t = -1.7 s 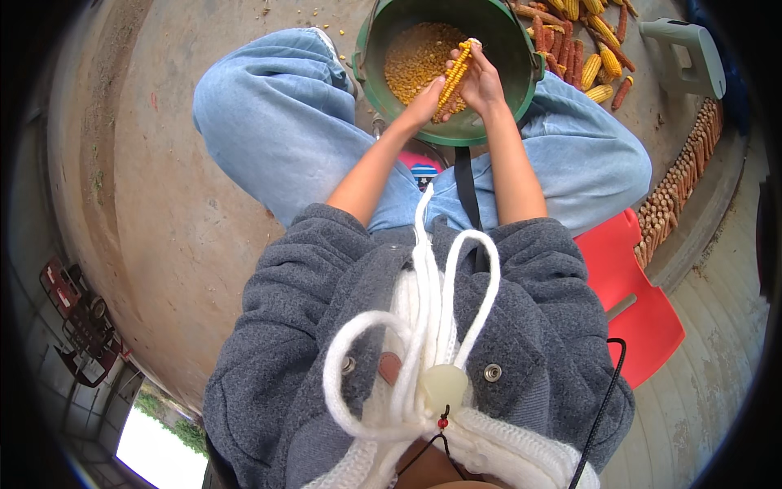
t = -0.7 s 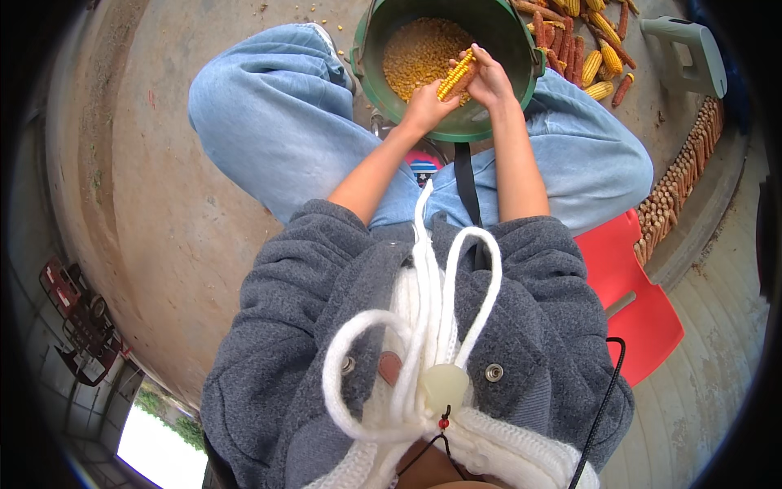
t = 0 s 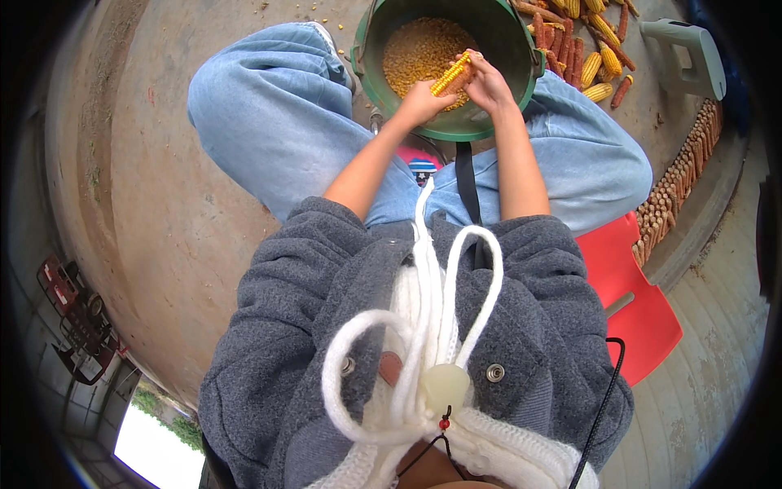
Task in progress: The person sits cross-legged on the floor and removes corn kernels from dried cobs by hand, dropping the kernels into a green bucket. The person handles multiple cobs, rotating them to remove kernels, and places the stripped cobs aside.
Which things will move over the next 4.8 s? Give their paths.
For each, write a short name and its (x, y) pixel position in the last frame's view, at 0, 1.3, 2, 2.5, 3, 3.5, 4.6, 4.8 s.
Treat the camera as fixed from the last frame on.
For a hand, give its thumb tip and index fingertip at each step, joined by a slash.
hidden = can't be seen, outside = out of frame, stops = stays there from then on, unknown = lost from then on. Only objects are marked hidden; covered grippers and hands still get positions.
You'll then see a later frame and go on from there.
partly shelled corn cob with reddish core: (451, 76) (452, 76) (456, 81) (457, 81) (452, 63) (444, 60) (436, 56) (436, 57)
left hand: (456, 98)/(447, 96) (448, 97)/(437, 87) (451, 100)/(440, 88) (456, 100)/(441, 90) (445, 80)/(438, 78) (438, 75)/(437, 75) (436, 65)/(446, 64) (438, 67)/(445, 67)
right hand: (473, 55)/(468, 50) (477, 57)/(466, 53) (463, 57)/(465, 59) (465, 59)/(465, 61) (458, 58)/(448, 55) (458, 53)/(451, 54) (439, 56)/(444, 58) (441, 57)/(444, 60)

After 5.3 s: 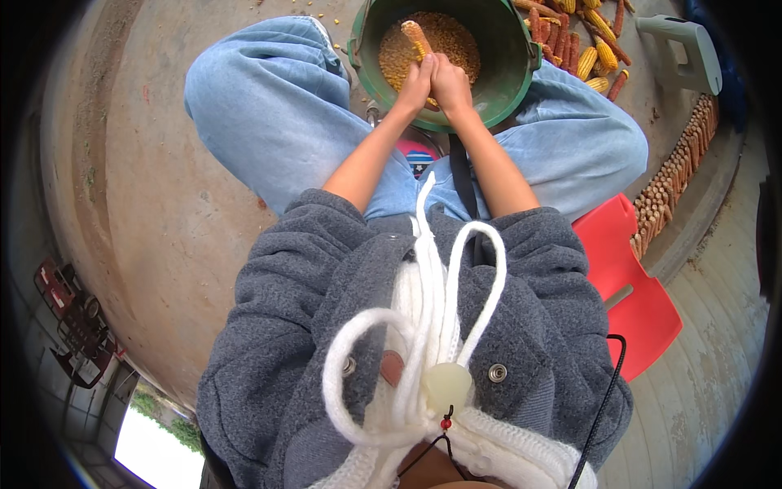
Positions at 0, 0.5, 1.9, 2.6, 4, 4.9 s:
partly shelled corn cob with reddish core: (424, 51) (420, 56) (435, 68) (407, 56) (400, 64) (396, 64)
left hand: (427, 57)/(431, 61) (423, 57)/(422, 64) (424, 56)/(432, 67) (396, 45)/(408, 50) (380, 50)/(399, 46) (385, 49)/(393, 47)
right hand: (430, 58)/(432, 60) (428, 71)/(428, 67) (438, 47)/(432, 52) (410, 68)/(415, 76) (406, 80)/(417, 79) (407, 83)/(415, 86)

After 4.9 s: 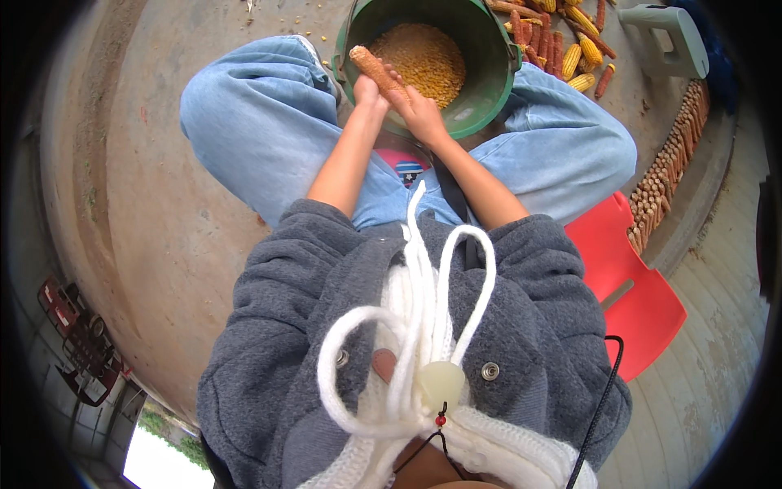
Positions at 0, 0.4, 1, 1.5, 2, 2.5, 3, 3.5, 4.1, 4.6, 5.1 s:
partly shelled corn cob with reddish core: (381, 77) (381, 78) (395, 66) (426, 74) (422, 77) (425, 77) (435, 76) (435, 80) (426, 79) (422, 84) (448, 72)
left hand: (370, 63)/(378, 60) (371, 63)/(379, 60) (379, 57)/(401, 66) (419, 69)/(420, 72) (415, 61)/(427, 71) (417, 65)/(431, 76) (421, 68)/(437, 81) (420, 67)/(433, 83) (418, 72)/(427, 89) (413, 67)/(426, 86) (430, 76)/(438, 84)
right hand: (392, 95)/(401, 98) (396, 90)/(398, 100) (401, 81)/(397, 91) (429, 55)/(428, 59) (426, 55)/(423, 60) (435, 53)/(430, 59) (456, 48)/(445, 53) (453, 47)/(443, 54) (429, 55)/(434, 59) (430, 55)/(434, 57) (470, 48)/(463, 52)

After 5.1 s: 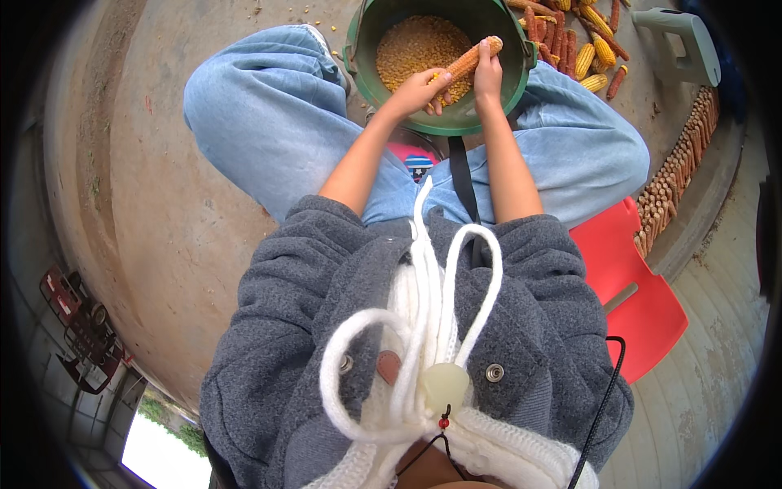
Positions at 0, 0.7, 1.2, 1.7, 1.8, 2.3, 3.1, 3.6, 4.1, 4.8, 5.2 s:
partly shelled corn cob with reddish core: (462, 66) (465, 64) (461, 62) (462, 60) (460, 60) (463, 60) (475, 47) (603, 27) (546, 49) stops
left hand: (443, 70)/(451, 78) (442, 68)/(447, 66) (419, 59)/(435, 69) (430, 59)/(439, 58) (424, 57)/(436, 61) (430, 59)/(442, 61) (434, 71)/(437, 63) (412, 73)/(415, 69) (421, 73)/(425, 70) (424, 87)/(430, 88) (428, 90)/(434, 91)
right hand: (485, 42)/(477, 46) (484, 45)/(472, 50) (485, 46)/(473, 51) (476, 45)/(471, 53) (473, 46)/(468, 53) (478, 45)/(473, 53) (491, 34)/(490, 39) (600, 30)/(606, 36) (558, 46)/(565, 44) (553, 4)/(571, 10) outside

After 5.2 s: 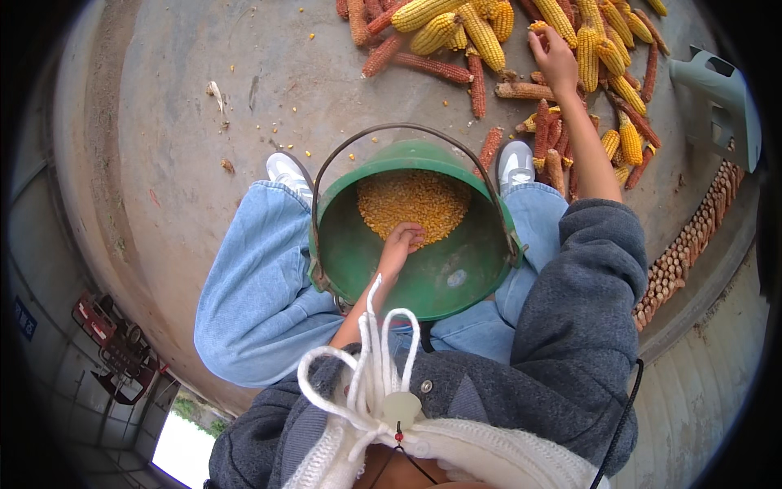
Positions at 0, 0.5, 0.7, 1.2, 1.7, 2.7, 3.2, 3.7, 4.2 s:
large full yellow corn cob: (483, 37) (485, 32) (492, 45) (477, 233) (416, 318) (454, 249) (450, 250) (430, 289) (424, 287)
left hand: (412, 231)/(420, 228) (413, 232)/(421, 229) (414, 232)/(422, 228) (374, 237)/(403, 213) (363, 284)/(381, 258) (239, 189)/(252, 180) (181, 203)/(170, 186) (353, 283)/(377, 256) (376, 295)/(409, 268)
right hand: (534, 39)/(544, 37) (481, 48)/(490, 55) (503, 58)/(498, 64) (532, 240)/(536, 167) (471, 305)/(469, 266) (522, 234)/(500, 207) (517, 235)/(499, 208) (503, 238)/(480, 215) (497, 226)/(468, 207)

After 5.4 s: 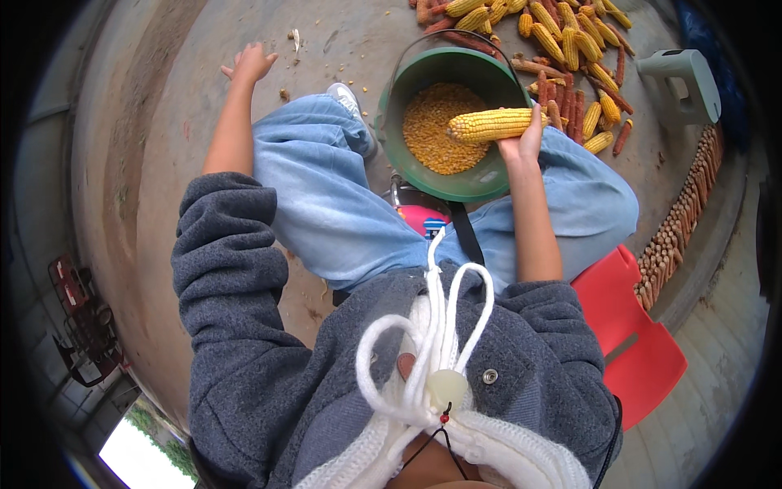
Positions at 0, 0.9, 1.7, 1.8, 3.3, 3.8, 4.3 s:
large full yellow corn cob: (494, 125) (488, 117) (490, 85) (491, 87) (502, 99) stops
left hand: (271, 55)/(258, 46) (340, 32)/(335, 29) (452, 91)/(476, 104) (452, 93)/(476, 105) (459, 94)/(484, 107) (460, 108)/(480, 105) (449, 104)/(471, 99)
right hand: (536, 106)/(517, 102) (528, 101)/(512, 98) (532, 56)/(503, 58) (532, 58)/(503, 59) (545, 80)/(516, 78) (552, 75)/(532, 76) (551, 76)/(534, 79)

